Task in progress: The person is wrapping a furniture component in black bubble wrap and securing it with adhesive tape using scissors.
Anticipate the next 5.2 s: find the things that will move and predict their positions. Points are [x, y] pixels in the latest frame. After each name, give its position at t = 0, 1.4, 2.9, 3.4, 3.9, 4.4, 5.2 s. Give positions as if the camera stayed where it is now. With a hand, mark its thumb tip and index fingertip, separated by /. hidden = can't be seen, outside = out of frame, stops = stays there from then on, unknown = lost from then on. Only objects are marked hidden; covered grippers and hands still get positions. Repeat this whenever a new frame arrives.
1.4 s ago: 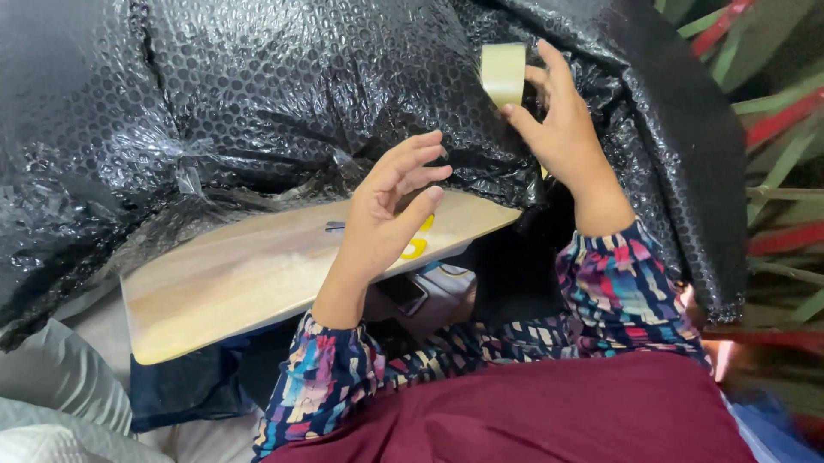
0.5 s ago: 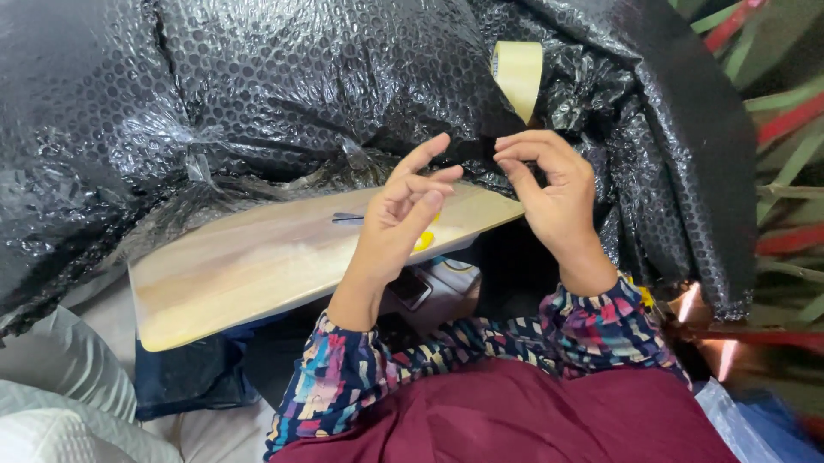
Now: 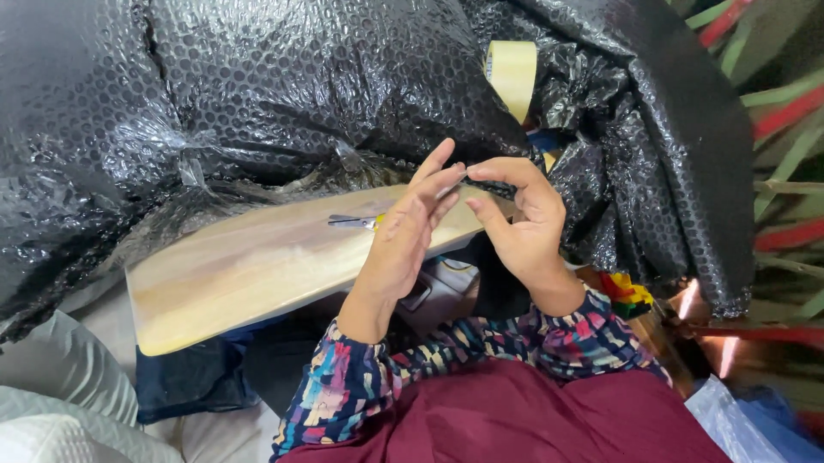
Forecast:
black bubble-wrapped package: [251, 109] [251, 109] [267, 106] [263, 115] [271, 113] [270, 107] [274, 102]
strip of clear tape: [466, 177] [493, 169] [478, 205] [477, 209] [544, 221] [515, 199] [485, 206]
left hand: [422, 201]/[464, 170] [464, 241]/[461, 224] [422, 182]/[405, 151] [467, 159]/[474, 143] [470, 166]/[476, 162] [466, 169]/[469, 163] [478, 169]/[477, 169]
right hand: [469, 194]/[478, 170] [520, 147]/[518, 154] [484, 196]/[480, 195] [481, 194]/[479, 192] [566, 202]/[565, 205] [530, 187]/[529, 188] [488, 197]/[495, 195]

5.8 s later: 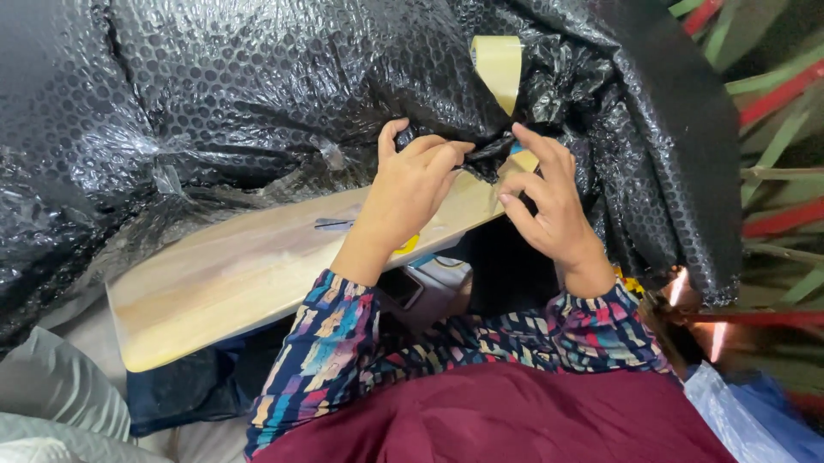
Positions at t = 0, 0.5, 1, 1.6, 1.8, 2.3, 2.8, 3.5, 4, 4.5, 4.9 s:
strip of clear tape: [494, 201] [512, 193] [501, 201] [472, 185] [473, 183] [475, 177] [490, 195] [478, 201] [473, 188] [477, 169] [484, 153]
left hand: [459, 166]/[462, 162] [445, 153]/[445, 152] [450, 163]/[448, 160] [447, 165]/[449, 155] [436, 188]/[433, 148] [423, 153]/[431, 136] [468, 157]/[476, 148] [469, 173]/[480, 170] [461, 148]/[465, 138] [423, 158]/[418, 144] [425, 133]/[412, 125]
right hand: [501, 193]/[506, 191] [528, 184]/[528, 187] [518, 197]/[519, 196] [482, 171]/[483, 168] [487, 166]/[487, 164] [490, 165]/[490, 164] [508, 191]/[508, 191] [489, 198]/[492, 196] [477, 182]/[482, 181] [489, 147]/[489, 151] [494, 137]/[492, 139]

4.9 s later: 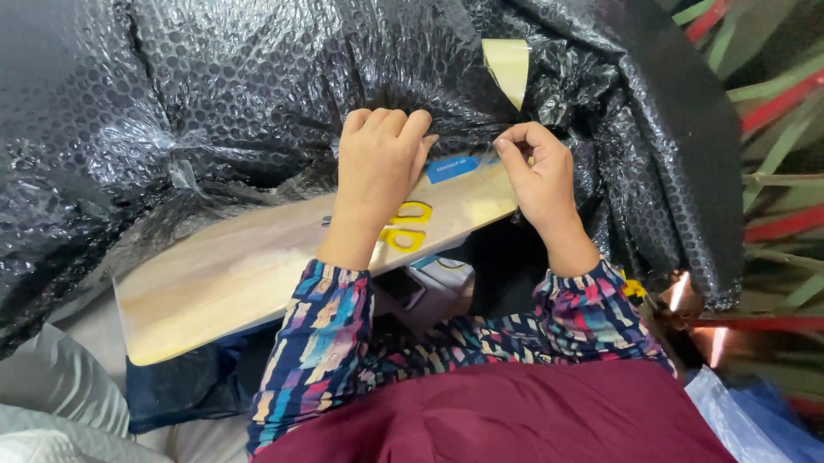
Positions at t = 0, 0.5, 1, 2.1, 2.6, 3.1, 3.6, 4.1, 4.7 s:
black bubble-wrapped package: [245, 105] [239, 106] [249, 102] [209, 126] [216, 131] [281, 109] [255, 119] [256, 111] [193, 121]
strip of clear tape: [491, 154] [486, 148] [517, 141] [517, 141] [503, 105] [555, 5] [497, 16] [143, 255] hidden
left hand: [434, 134]/[421, 125] [431, 134]/[434, 136] [442, 130]/[443, 133] [351, 159]/[337, 138] [333, 141]/[291, 102] [390, 94]/[334, 55] [236, 212]/[181, 189] [82, 272]/[61, 275] outside
right hand: [501, 139]/[498, 141] [500, 132]/[496, 134] [538, 112]/[538, 114] [551, 125]/[549, 124] [563, 73]/[568, 78] outside [533, 5]/outside [140, 236]/[130, 243] [130, 249]/[139, 235]

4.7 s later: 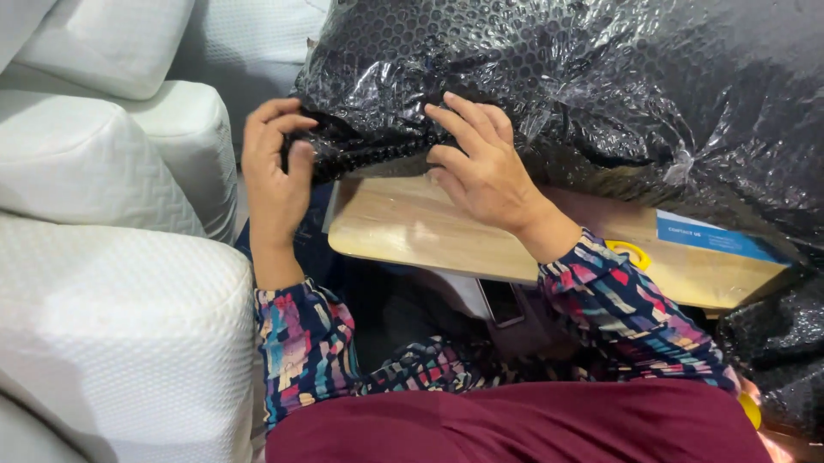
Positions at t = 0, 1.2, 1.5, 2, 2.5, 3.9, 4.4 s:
black bubble-wrapped package: [579, 96] [572, 129] [561, 127] stops
strip of clear tape: hidden [594, 146] [586, 155] [552, 183] hidden hidden hidden
left hand: [308, 136]/[311, 123] [365, 317]/[330, 226] [346, 267]/[349, 246] [314, 201]/[327, 203] [308, 203]/[325, 208] [283, 181]/[296, 186] [285, 178]/[284, 181]
right hand: [425, 164]/[434, 157] [639, 148]/[594, 98] [633, 157]/[577, 110] [579, 190]/[566, 142] [443, 250]/[446, 214] [457, 234]/[456, 207] [442, 224]/[434, 190]

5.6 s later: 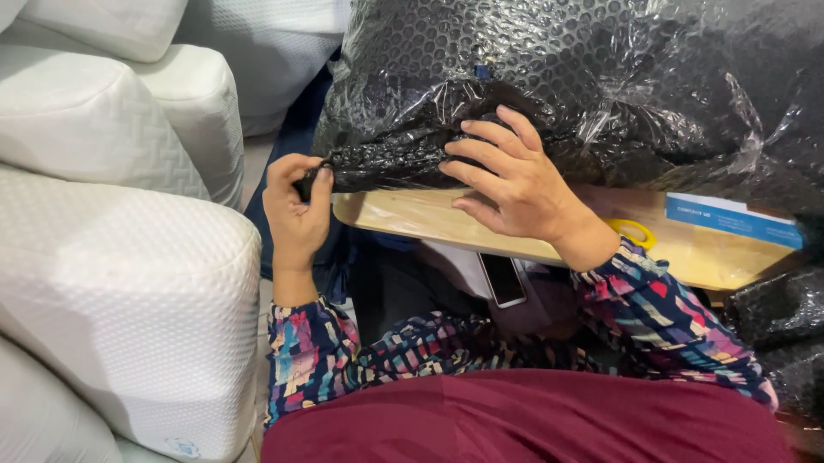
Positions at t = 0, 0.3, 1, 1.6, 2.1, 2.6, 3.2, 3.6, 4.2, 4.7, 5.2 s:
left hand: [320, 167]/[315, 163] [358, 194]/[348, 172] [323, 211]/[306, 196] [335, 223]/[283, 221] [352, 224]/[348, 214] [371, 202]/[376, 188] [351, 184]/[356, 180] [344, 164]/[348, 162] [325, 194]/[336, 173] [320, 209]/[329, 203] [348, 206]/[356, 204]
right hand: [445, 200]/[445, 167] [447, 203]/[445, 175] [425, 221]/[426, 190] [381, 233]/[390, 220] [409, 186]/[401, 185] [416, 174]/[398, 169] [463, 222]/[458, 208] [487, 172]/[486, 167] [447, 222]/[447, 208] [356, 197]/[390, 187] [372, 197]/[376, 166]

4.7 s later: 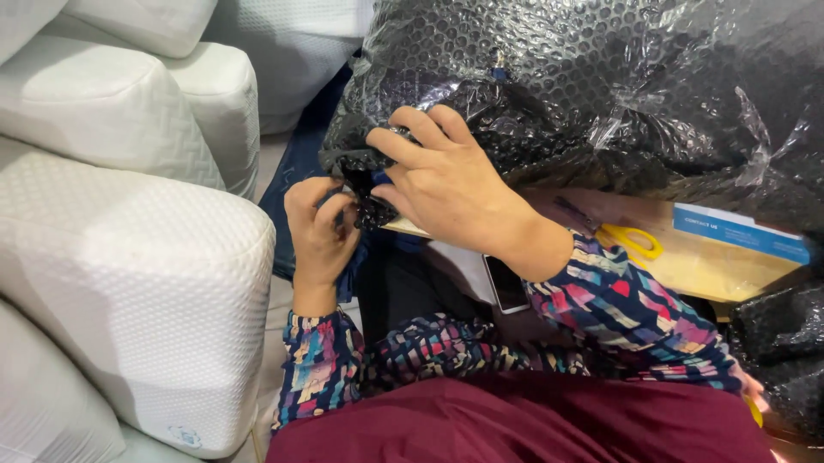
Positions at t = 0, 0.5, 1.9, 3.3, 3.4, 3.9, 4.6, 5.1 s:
black bubble-wrapped package: [579, 100] [580, 98] [598, 101] [597, 102] [600, 104] [598, 97] [565, 96] [556, 97]
strip of clear tape: hidden hidden [502, 194] [535, 162] [541, 156] [442, 136] [362, 119] [366, 147]
left hand: [337, 203]/[347, 196] [365, 200]/[373, 198] [338, 137]/[336, 128] [349, 104]/[340, 119] [351, 97]/[344, 111] [356, 125]/[332, 124] [353, 132]/[372, 125] [354, 133]/[370, 125]
right hand: [374, 191]/[408, 183] [391, 190]/[395, 161] [515, 198]/[515, 195] [543, 142]/[547, 153] [550, 131]/[549, 147] [453, 115]/[454, 123] [365, 99]/[375, 113] [367, 141]/[376, 145]

